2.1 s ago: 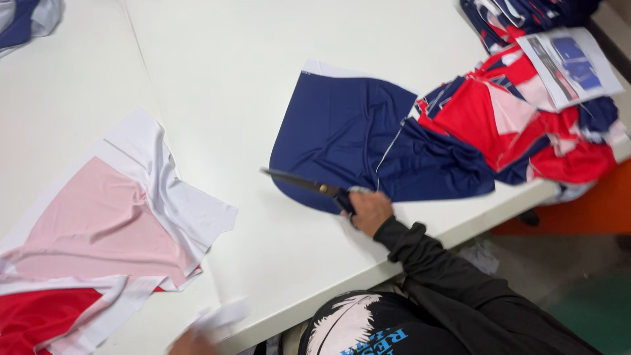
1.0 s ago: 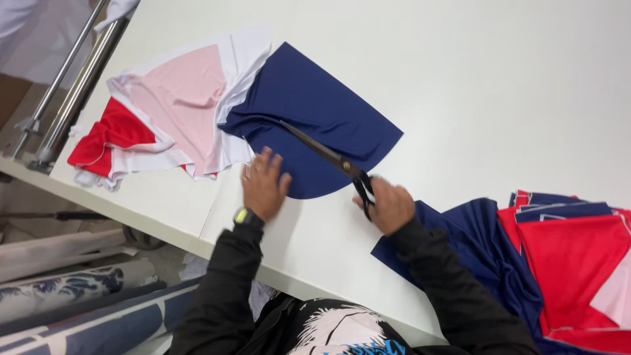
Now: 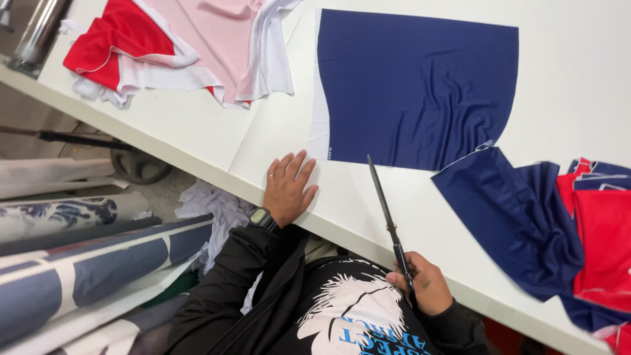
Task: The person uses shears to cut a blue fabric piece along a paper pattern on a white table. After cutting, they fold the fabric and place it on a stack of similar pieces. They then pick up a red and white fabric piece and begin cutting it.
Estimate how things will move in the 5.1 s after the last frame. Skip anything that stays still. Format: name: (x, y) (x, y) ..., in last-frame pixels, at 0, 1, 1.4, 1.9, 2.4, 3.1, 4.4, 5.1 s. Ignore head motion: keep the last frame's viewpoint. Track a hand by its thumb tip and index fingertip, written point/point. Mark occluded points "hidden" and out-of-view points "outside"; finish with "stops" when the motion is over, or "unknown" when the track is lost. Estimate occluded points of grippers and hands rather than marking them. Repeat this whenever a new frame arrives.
black-handled shears: (391, 229) (367, 230) (367, 232) (371, 218) (369, 214) (375, 200) (378, 188) (378, 185)
left hand: (315, 185)/(313, 158) (347, 194)/(355, 170) unknown
right hand: (388, 274)/(397, 265) (359, 265)/(359, 273) (356, 263)/(357, 271) (363, 250)/(361, 262) (361, 243)/(360, 256) (371, 229)/(370, 244) (378, 219)/(380, 235) (375, 212)/(379, 227)

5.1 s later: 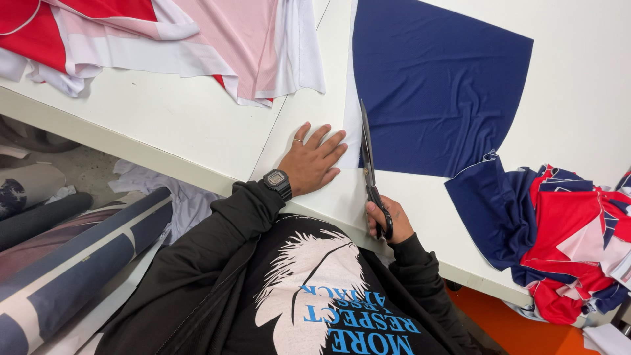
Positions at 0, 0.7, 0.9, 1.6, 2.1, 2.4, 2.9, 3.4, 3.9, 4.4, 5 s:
black-handled shears: (370, 171) (374, 171) (374, 161) (371, 145) (371, 145) (372, 145) (368, 132) (364, 133) (369, 132) (367, 123) (365, 120)
left hand: (337, 170)/(343, 145) (338, 169)/(344, 144) (337, 169)/(343, 143) (338, 167)/(343, 142) (339, 167)/(343, 141) (339, 166)/(343, 141) (338, 166)/(342, 141) (340, 165)/(343, 139) (348, 117)/(349, 89) stops
right hand: (368, 200)/(367, 213) (372, 201)/(375, 212) (378, 192)/(377, 206) (373, 175)/(375, 191) (370, 176)/(373, 188) (375, 174)/(377, 188) (372, 161)/(374, 177) (365, 161)/(368, 178) (372, 159)/(366, 177) (369, 151)/(367, 170) (365, 150)/(365, 167)

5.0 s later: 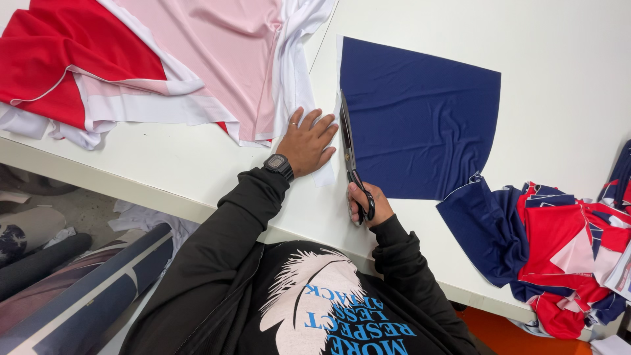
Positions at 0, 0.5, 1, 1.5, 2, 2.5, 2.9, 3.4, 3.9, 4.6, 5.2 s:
black-handled shears: (349, 156) (347, 155) (346, 145) (343, 144) (341, 131) (340, 128) (341, 117) (342, 115) (343, 109) (339, 104) (341, 95)
right hand: (351, 184)/(352, 200) (350, 179)/(346, 197) (348, 168)/(346, 187) (344, 168)/(342, 186) (342, 153)/(339, 174) (337, 155)/(339, 172) (345, 140)/(340, 161) (342, 138)/(339, 158) (347, 131)/(343, 152) (343, 124)/(340, 145) (345, 112)/(341, 134)

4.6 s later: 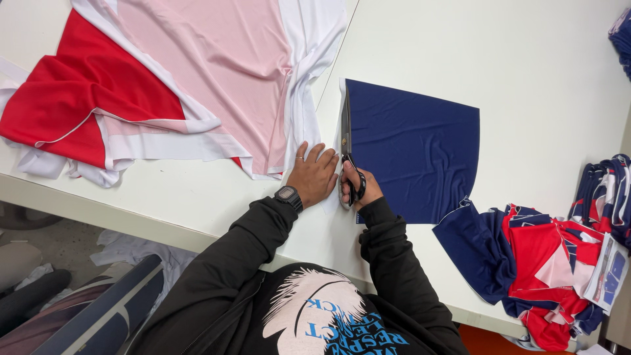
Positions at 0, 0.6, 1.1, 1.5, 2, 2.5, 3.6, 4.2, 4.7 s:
black-handled shears: (346, 144) (348, 135) (369, 170) (433, 235) (455, 236) (475, 225) (538, 276) (533, 269) (533, 269)
navy fabric panel: (412, 155) (412, 155) (412, 155) (412, 155) (412, 155) (379, 147) (382, 207) (349, 227) (349, 227)
navy fabric panel: (475, 249) (475, 249) (475, 249) (475, 249) (475, 249) (475, 249) (475, 249) (425, 234) (409, 227)
thin white fabric strip: (337, 145) (337, 145) (331, 144) (314, 193) hidden hidden hidden hidden hidden
left hand: (335, 176)/(335, 155) (335, 175)/(336, 155) (340, 186)/(336, 166) (307, 241)/(316, 235) (186, 314)/(178, 308) (338, 235)/(335, 208) (370, 209)/(367, 193) (378, 250)/(380, 232) (346, 250)/(347, 243)
right hand: (348, 161)/(345, 180) (350, 150)/(345, 169) (374, 196)/(361, 207) (405, 259)/(410, 265) (439, 260)/(458, 259) (453, 245)/(471, 248) (506, 292)/(523, 308) (445, 305)/(465, 295) (437, 288)/(442, 283)

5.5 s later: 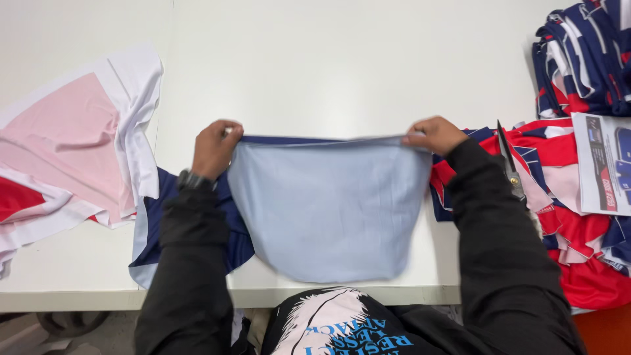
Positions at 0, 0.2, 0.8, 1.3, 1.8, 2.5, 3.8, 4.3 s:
navy fabric panel: (168, 217) (168, 217) (168, 217) (168, 217) (153, 237) (154, 224) (375, 269) (369, 244)
navy fabric panel: (330, 205) (328, 165) (333, 152) (325, 148) stops
left hand: (239, 129)/(235, 126) (241, 112)/(226, 100) (286, 226)/(284, 205) (272, 247)/(267, 232) (161, 268)/(134, 269) (111, 198)/(106, 202) (306, 239)/(306, 234) (259, 264)/(260, 255)
right hand: (407, 138)/(410, 137) (404, 90)/(413, 87) (372, 224)/(383, 195) (379, 223)/(391, 201) (310, 232)/(311, 214) (220, 164)/(223, 161) (486, 234)/(485, 230) (508, 209)/(512, 203)

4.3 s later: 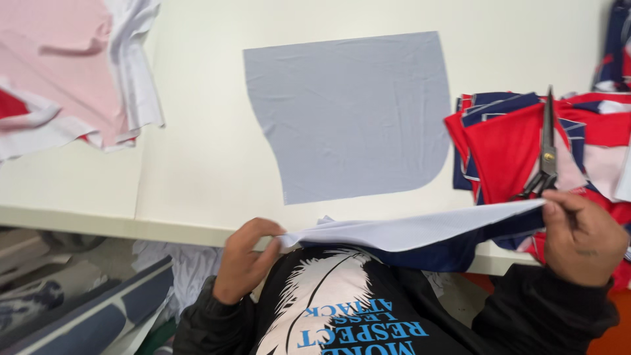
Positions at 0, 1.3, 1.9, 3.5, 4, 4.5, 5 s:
navy fabric panel: (414, 242) (352, 147) (342, 144) (330, 59) (359, 91) (339, 115) (338, 74)
navy fabric panel: (353, 116) (353, 116) (353, 116) (329, 14) (302, 45) (333, 60) (338, 9)
left hand: (275, 241)/(276, 232) (231, 101)/(231, 97) (235, 76)/(232, 76) (114, 21)/outside (100, 68)/(87, 37) (111, 87)/(97, 57) (113, 11)/(114, 7)
right hand: (550, 208)/(556, 203) (474, 66)/(477, 65) (422, 48)/(427, 49) (556, 30)/(566, 26) unknown

